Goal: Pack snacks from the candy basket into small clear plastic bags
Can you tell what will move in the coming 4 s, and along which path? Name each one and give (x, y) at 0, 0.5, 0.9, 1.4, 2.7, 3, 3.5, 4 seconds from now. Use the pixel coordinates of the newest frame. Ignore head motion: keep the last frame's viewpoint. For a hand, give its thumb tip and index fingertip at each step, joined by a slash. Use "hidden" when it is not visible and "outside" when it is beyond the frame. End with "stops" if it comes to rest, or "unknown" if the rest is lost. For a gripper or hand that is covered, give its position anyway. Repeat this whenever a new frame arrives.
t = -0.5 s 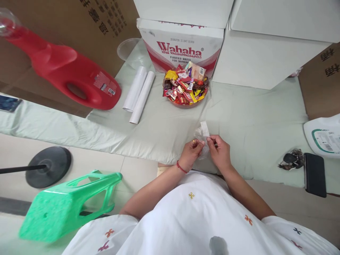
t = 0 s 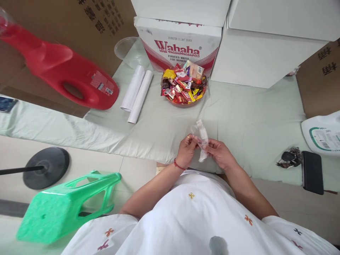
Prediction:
small clear plastic bag: (201, 139) (200, 137) (204, 138) (212, 131) (211, 139) (208, 137) (202, 138) (200, 141)
left hand: (200, 136)/(197, 142) (196, 131)/(194, 138) (202, 133)/(200, 140) (210, 145)/(204, 147) (207, 129)/(206, 138) (202, 130)/(203, 136) (195, 129)/(196, 135) (200, 129)/(201, 135)
right hand: (203, 145)/(201, 143) (204, 144)/(203, 145) (217, 135)/(208, 139) (210, 135)/(210, 140) (217, 141)/(213, 144) (206, 137)/(206, 136) (210, 133)/(212, 136) (202, 140)/(201, 138)

